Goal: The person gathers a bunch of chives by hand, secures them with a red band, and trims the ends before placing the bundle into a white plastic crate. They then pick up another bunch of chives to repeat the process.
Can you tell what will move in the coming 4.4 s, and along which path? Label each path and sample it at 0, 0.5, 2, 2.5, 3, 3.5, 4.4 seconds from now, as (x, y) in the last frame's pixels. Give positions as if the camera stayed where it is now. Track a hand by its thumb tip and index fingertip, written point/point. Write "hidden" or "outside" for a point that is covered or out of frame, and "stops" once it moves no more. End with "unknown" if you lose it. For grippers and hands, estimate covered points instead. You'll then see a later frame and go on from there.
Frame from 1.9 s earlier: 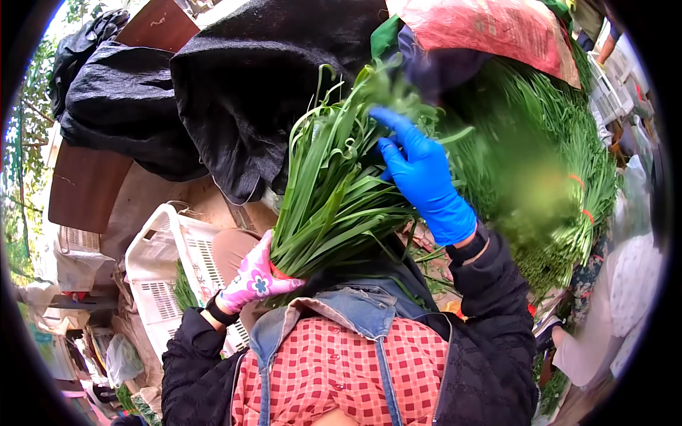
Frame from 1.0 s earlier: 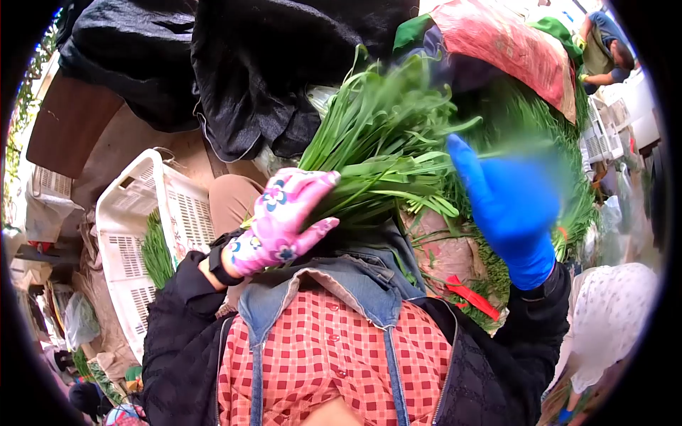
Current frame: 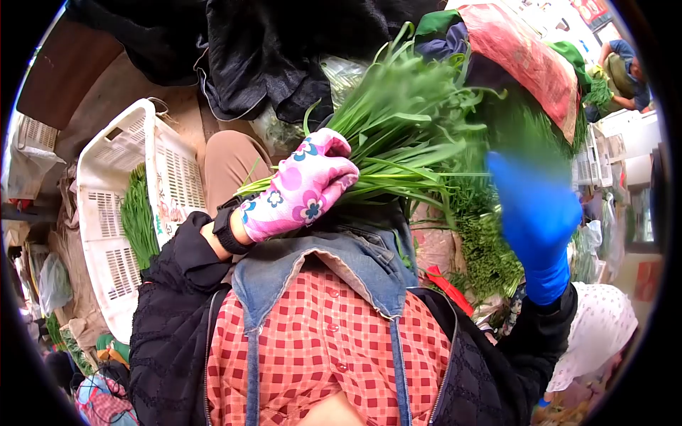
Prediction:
bundle of chives with red band: (368, 144) (388, 135) (405, 103) (397, 106) (377, 176) (385, 186) (379, 178)
left hand: (352, 176)/(355, 170) (356, 189)/(357, 181) (367, 144)/(371, 117) (374, 135)/(383, 99) (328, 222)/(365, 213) (344, 225)/(377, 223) (339, 228)/(375, 224)
right hand: (511, 178)/(497, 151) (381, 189)/(383, 182) (387, 170)/(402, 129) (374, 184)/(388, 149) (451, 229)/(449, 223) (471, 247)/(469, 235) (460, 238)/(451, 239)

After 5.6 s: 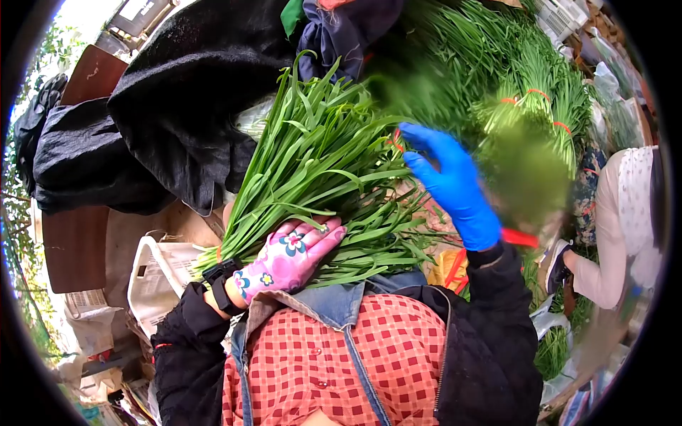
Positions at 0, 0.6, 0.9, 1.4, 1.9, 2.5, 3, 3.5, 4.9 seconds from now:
right hand: (405, 152)/(406, 125) (441, 167)/(441, 171) (408, 156)/(406, 136) (436, 151)/(434, 153) (401, 192)/(399, 200) (412, 138)/(414, 105) (459, 141)/(452, 151) (402, 146)/(403, 141) (376, 118)/(380, 101)

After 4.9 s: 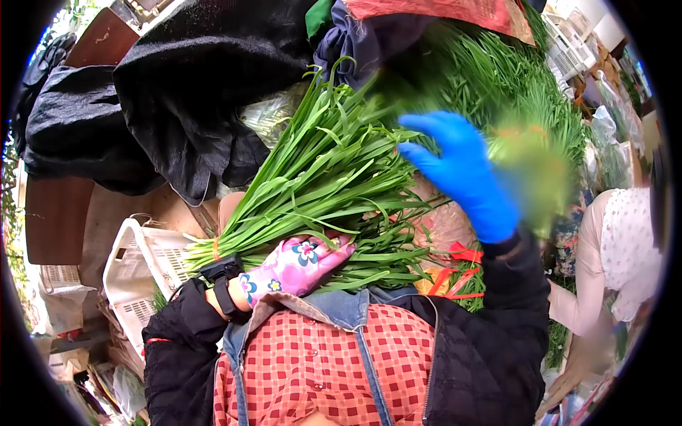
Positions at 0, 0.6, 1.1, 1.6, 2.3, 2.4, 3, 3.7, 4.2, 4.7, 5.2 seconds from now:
bundle of chives with red band: (318, 192) (314, 205) (311, 208) (309, 214) (304, 209) (302, 209) (299, 206) (301, 208) (301, 208) (301, 209) (309, 215)
left hand: (323, 265)/(352, 244) (326, 274)/(353, 255) (315, 259)/(322, 218) (319, 269)/(336, 242) (317, 268)/(334, 238) (315, 270)/(333, 239) (316, 267)/(333, 237) (319, 266)/(333, 239) (316, 266)/(331, 238) (316, 264)/(333, 239) (315, 278)/(330, 249)
right hand: (404, 137)/(410, 122) (429, 178)/(432, 160) (351, 251)/(351, 231) (372, 200)/(357, 170) (341, 192)/(343, 172) (345, 188)/(350, 160) (330, 188)/(336, 169) (398, 204)/(400, 180) (370, 189)/(375, 187) (345, 176)/(352, 179) (333, 226)/(348, 215)

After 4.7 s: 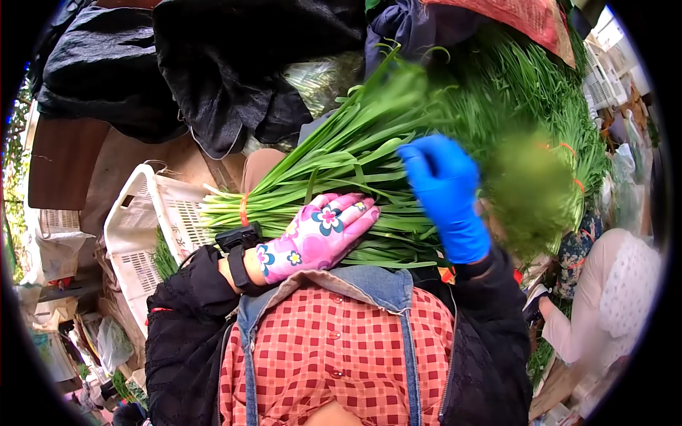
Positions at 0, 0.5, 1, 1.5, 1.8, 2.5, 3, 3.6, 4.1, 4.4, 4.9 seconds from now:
bundle of chives with red band: (348, 173) (360, 180) (361, 185) (331, 168) (312, 162) (320, 157) (355, 179) (371, 182) (373, 178) (377, 183) (378, 182)
left hand: (354, 233)/(377, 209) (359, 247)/(383, 217) (338, 184)/(330, 152) (307, 171)/(309, 144) (298, 166)/(300, 145) (282, 160)/(292, 142) (333, 248)/(331, 160) (340, 232)/(338, 158) (333, 224)/(340, 160) (334, 230)/(345, 166) (321, 228)/(344, 169)
right hand: (407, 146)/(413, 150) (377, 196)/(394, 188) (385, 225)/(395, 194) (374, 179)/(374, 150) (333, 161)/(327, 124) (476, 123)/(463, 97) (442, 170)/(445, 163) (477, 198)/(476, 179) (447, 202)/(442, 203) (503, 199)/(501, 189) (474, 195)/(475, 186)

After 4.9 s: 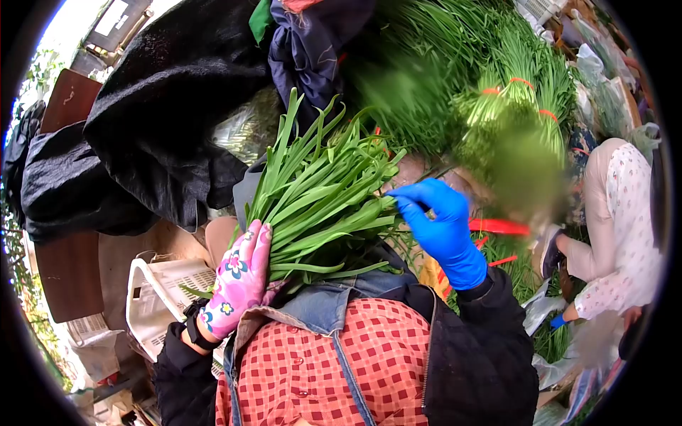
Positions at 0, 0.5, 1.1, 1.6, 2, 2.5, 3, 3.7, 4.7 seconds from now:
bundle of chives with red band: (307, 218) (316, 218) (305, 226) (306, 222) (288, 234) (296, 234) (251, 242) (245, 228) (229, 229)
left hand: (275, 277)/(265, 224) (275, 282)/(280, 232) (276, 266)/(292, 239) (246, 294)/(205, 229) (218, 330)/(187, 286) (251, 305)/(214, 254) (213, 326)/(229, 285) (208, 323)/(220, 284) (148, 249)/(156, 225)
right hand: (400, 199)/(397, 189) (396, 150)/(398, 127) (462, 130)/(449, 137) (439, 175)/(445, 148) (450, 196)/(446, 184) (419, 210)/(406, 195) (415, 208)/(403, 196) (228, 285)/(188, 297) (295, 191)/(270, 173)

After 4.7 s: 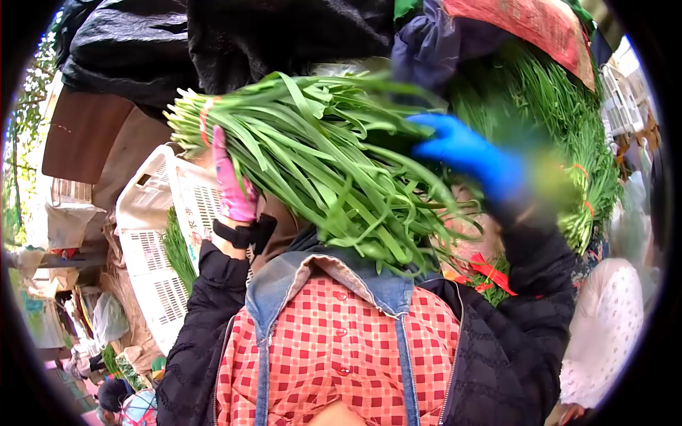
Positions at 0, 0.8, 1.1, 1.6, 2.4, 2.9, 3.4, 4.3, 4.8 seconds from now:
bundle of chives with red band: (314, 154) (292, 166) (299, 164) (297, 159) (267, 156) (235, 190) (155, 224) (133, 244) (103, 273)
left hand: (218, 129)/(236, 113) (221, 167)/(208, 152) (219, 173)/(226, 162) (213, 168)/(229, 161) (214, 162)/(234, 144) (201, 210)/(202, 164) (134, 219)/(124, 198) (105, 242)/(99, 218) (96, 294)/(98, 289)
right hand: (410, 152)/(390, 126) (388, 153)/(375, 96) (390, 141)/(384, 131) (428, 114)/(422, 98) (302, 60)/outside (245, 199)/(216, 150) (177, 235)/(143, 180) (120, 134)/(138, 115) (153, 130)/(151, 132)

